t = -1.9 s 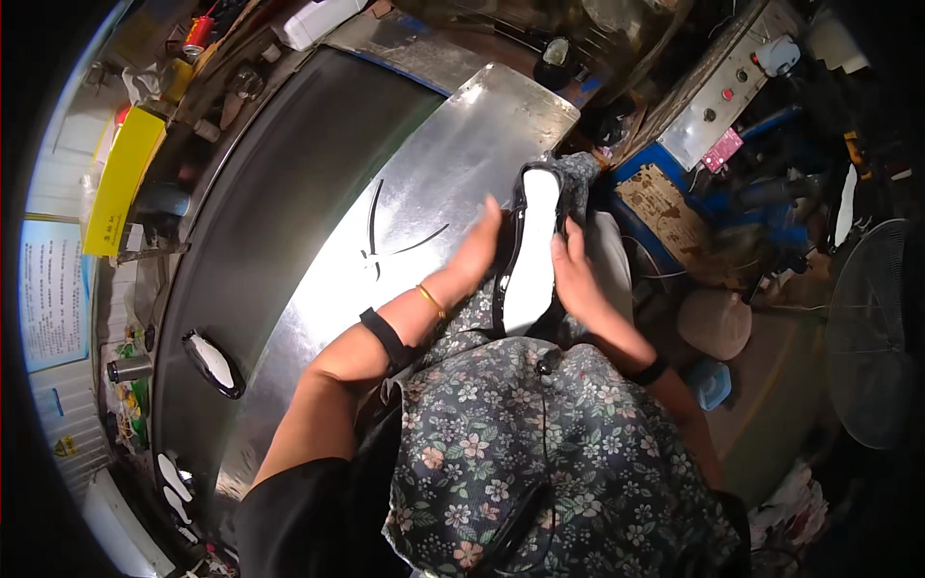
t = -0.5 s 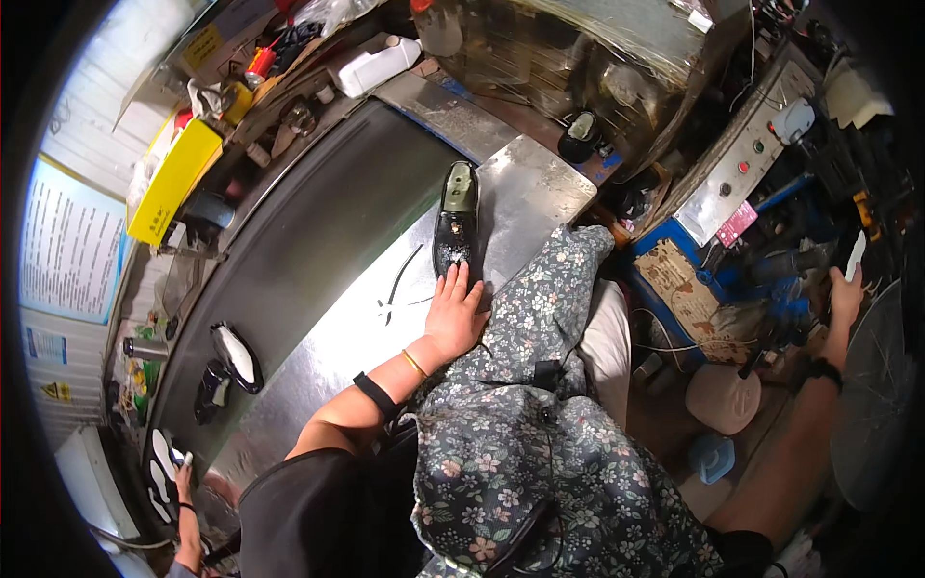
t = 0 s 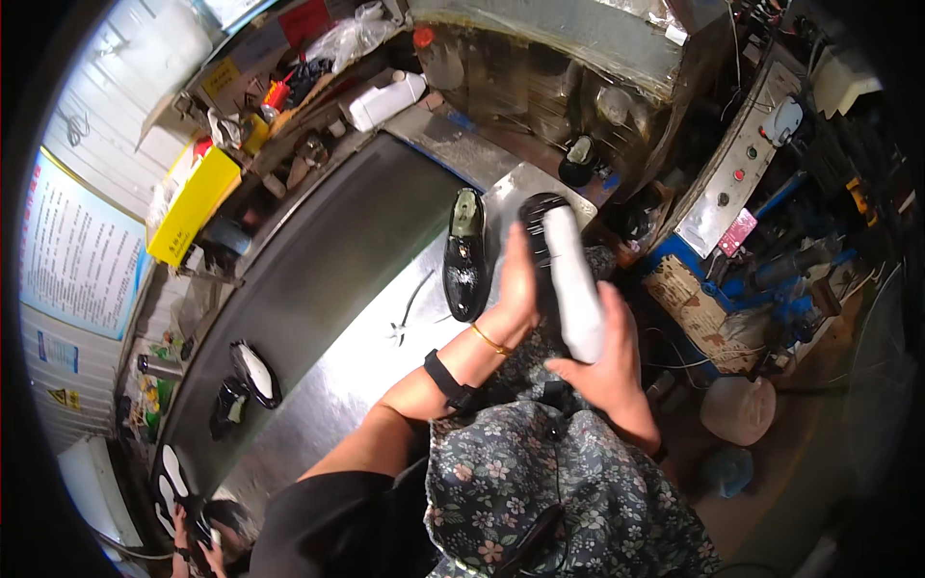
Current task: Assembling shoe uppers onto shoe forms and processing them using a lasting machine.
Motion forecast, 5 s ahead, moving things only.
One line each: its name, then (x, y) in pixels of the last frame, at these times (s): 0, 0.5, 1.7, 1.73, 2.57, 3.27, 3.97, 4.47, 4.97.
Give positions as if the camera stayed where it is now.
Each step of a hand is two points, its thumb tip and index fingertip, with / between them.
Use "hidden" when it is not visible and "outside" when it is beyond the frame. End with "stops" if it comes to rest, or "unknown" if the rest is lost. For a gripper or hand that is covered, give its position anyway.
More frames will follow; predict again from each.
black patent shoe on a last: (464, 253) (464, 253) (853, 246) (857, 251) (849, 250) (849, 256) hidden hidden (822, 225)
black patent shoe on a last: (564, 275) (553, 346) (528, 118) (528, 118) (528, 118) hidden hidden hidden hidden
black patent shoe on a last: (256, 373) (256, 373) (256, 373) (256, 373) (256, 373) (256, 373) (256, 373) (284, 312) (503, 329)
left hand: (507, 226)/(539, 232) (489, 296)/(474, 270) (514, 350)/(518, 335) (512, 348)/(515, 334) (522, 349)/(527, 338) (526, 359)/(534, 344) (405, 347)/(395, 331) (308, 318)/(304, 328) (556, 339)/(557, 293)
right hand: (554, 364)/(609, 291) (604, 348)/(580, 339) (833, 285)/(859, 258) (837, 284)/(862, 258) (825, 267)/(844, 249) (829, 264)/(849, 251) unknown

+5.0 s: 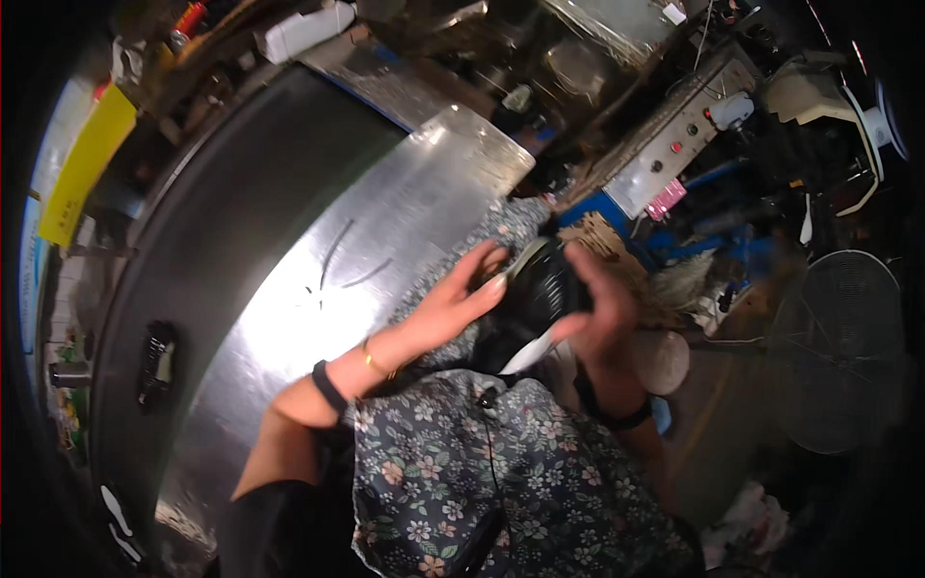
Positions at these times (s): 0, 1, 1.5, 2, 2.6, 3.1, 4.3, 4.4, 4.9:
black patent shoe on a last: (804, 217) (804, 217) (804, 217) (804, 217) (804, 217) (804, 217) (761, 234) (786, 239) (638, 206)
black patent shoe on a last: (529, 306) (517, 313) (498, 293) (484, 306) (481, 291) (479, 295) (414, 201) stops
left hand: (515, 302)/(508, 248) (535, 306)/(526, 230) (500, 249)/(492, 212) (489, 267)/(483, 239) (472, 233)/(461, 247) (450, 244)/(466, 253) (426, 288)/(407, 236) (427, 292)/(414, 245) (516, 235)/(518, 222)
right hand: (546, 337)/(571, 255) (529, 287)/(529, 248) (519, 293)/(511, 280) (499, 275)/(489, 286) (491, 273)/(510, 253) (504, 273)/(511, 252) (756, 221)/(767, 203) (773, 241)/(791, 227) (622, 272)/(669, 238)

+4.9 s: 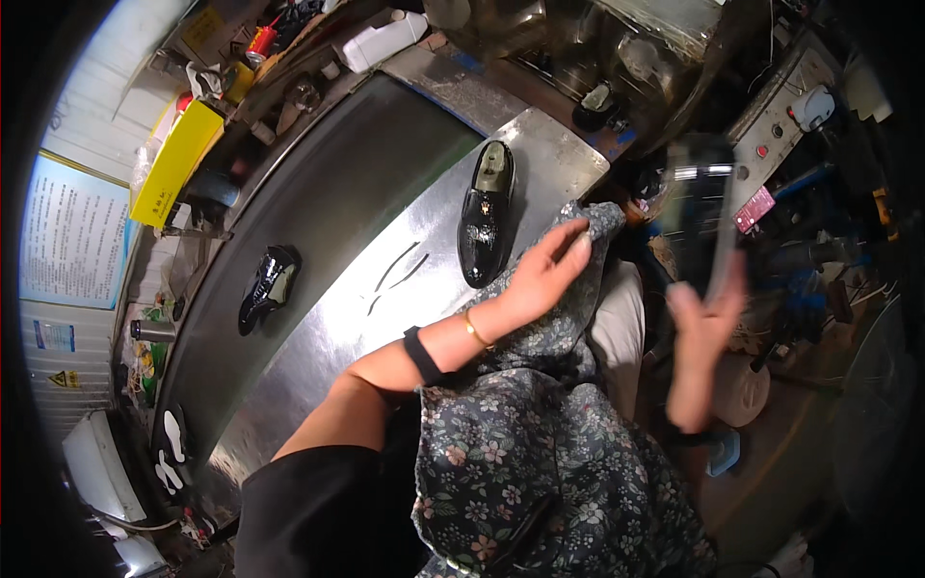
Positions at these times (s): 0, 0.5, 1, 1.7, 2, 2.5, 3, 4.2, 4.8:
black patent shoe on a last: (699, 217) (536, 349) (554, 107) (566, 85) stops
black patent shoe on a last: (487, 212) (487, 212) (494, 206) (849, 249) (868, 255) (862, 256) (864, 251) hidden (875, 233)
black patent shoe on a last: (269, 288) (269, 288) (269, 288) (269, 288) (269, 288) (269, 288) (269, 288) (307, 238) (370, 245)
left hand: (574, 244)/(582, 230) (522, 286)/(518, 259) (503, 215)/(468, 182) (525, 302)/(530, 272) (502, 300)/(504, 281) (522, 326)/(531, 309) (523, 325)/(531, 308) (294, 275)/(273, 263) (439, 255)/(498, 273)
right hand: (686, 289)/(739, 255) (580, 378)/(571, 334) (551, 115)/(562, 102) (828, 287)/(858, 258) (860, 292)/(878, 262) (843, 270)/(866, 257) (844, 266)/(868, 252) (792, 260)/(807, 240) (579, 211)/(589, 177)

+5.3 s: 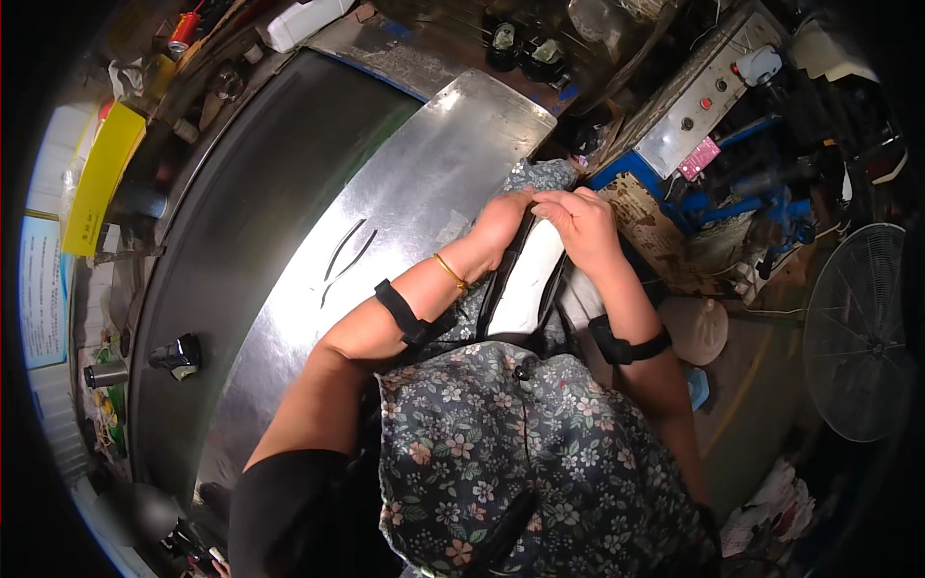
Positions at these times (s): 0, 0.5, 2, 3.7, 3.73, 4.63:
black patent shoe on a last: (843, 182) (843, 182) (843, 182) (821, 206) (819, 210) (520, 265)
black patent shoe on a last: (526, 275) (518, 271) (480, 260) (421, 189) stops
left hand: (536, 187)/(539, 193) (537, 241)/(524, 184) (484, 208)/(463, 220) (431, 273)/(425, 233) (428, 275)/(426, 239) (520, 187)/(516, 211)
right hand: (542, 211)/(542, 197) (535, 216)/(541, 188) (488, 253)/(518, 224) (803, 197)/(812, 192) (812, 204)/(825, 201) (614, 225)/(577, 203)

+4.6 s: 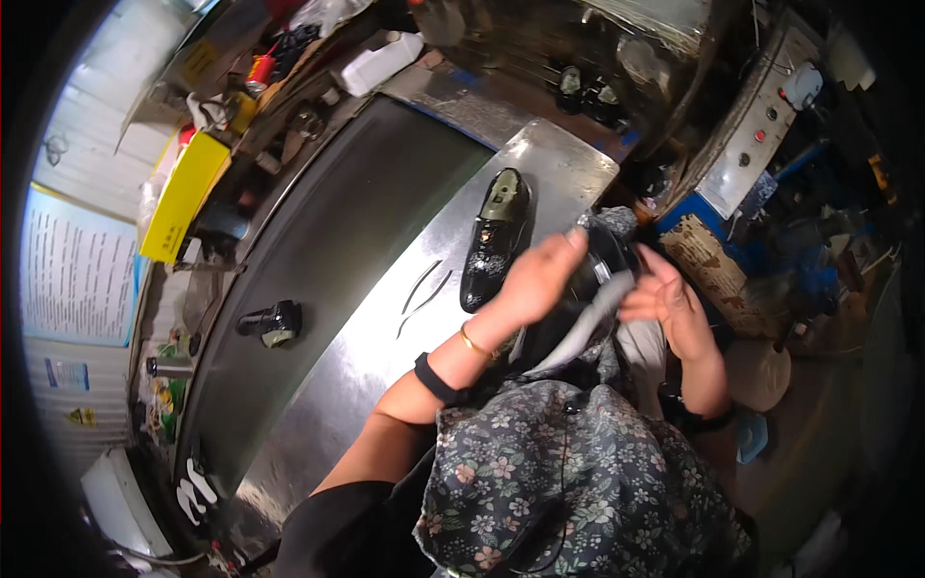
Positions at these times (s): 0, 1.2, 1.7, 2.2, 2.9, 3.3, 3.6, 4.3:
black patent shoe on a last: (581, 306) (524, 70) (524, 70) (524, 70) (524, 70) (524, 70) (524, 70) hidden
black patent shoe on a last: (494, 238) (712, 212) (884, 240) (898, 242) (902, 220) hidden hidden (873, 215)
left hand: (579, 236)/(578, 257) (621, 293)/(616, 230) (527, 299)/(528, 283) (570, 310)/(570, 295) (583, 322)/(583, 306) (580, 325)/(582, 310) (585, 325)/(587, 307) (396, 277)/(381, 261)
right hand: (662, 270)/(634, 249) (715, 274)/(725, 223) (874, 248)/(886, 232) (867, 244)/(879, 222) (856, 218)/(870, 204) (862, 198)/(872, 186) (869, 194)/(878, 181) (847, 190)/(852, 177)

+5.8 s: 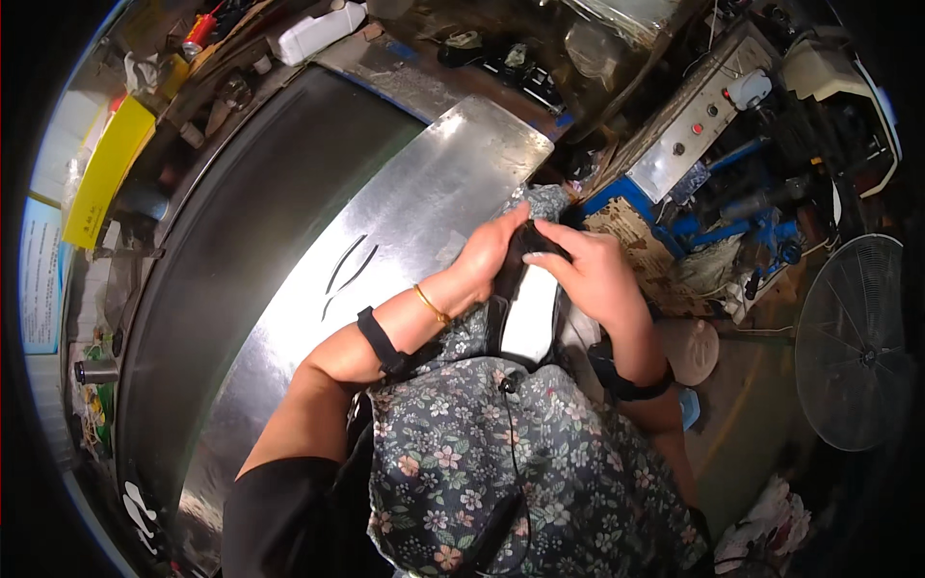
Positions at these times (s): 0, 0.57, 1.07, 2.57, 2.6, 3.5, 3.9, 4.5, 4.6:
black patent shoe on a last: (528, 296) (530, 295) (507, 282) (500, 281) (503, 281) (511, 293) (510, 292) (503, 247) (480, 219)
left hand: (522, 205)/(543, 230) (545, 263)/(538, 206) (510, 244)/(498, 197) (486, 275)/(471, 249) (488, 272)/(476, 248) (500, 248)/(486, 264) (495, 312)/(474, 284) (492, 268)/(490, 269) (471, 252)/(441, 228)
right hand: (530, 258)/(542, 226) (535, 247)/(541, 224) (525, 281)/(536, 252) (514, 279)/(531, 253) (518, 278)/(534, 252) (548, 230)/(520, 230) (542, 233)/(532, 224) (557, 201)/(552, 181) (606, 194)/(600, 173)

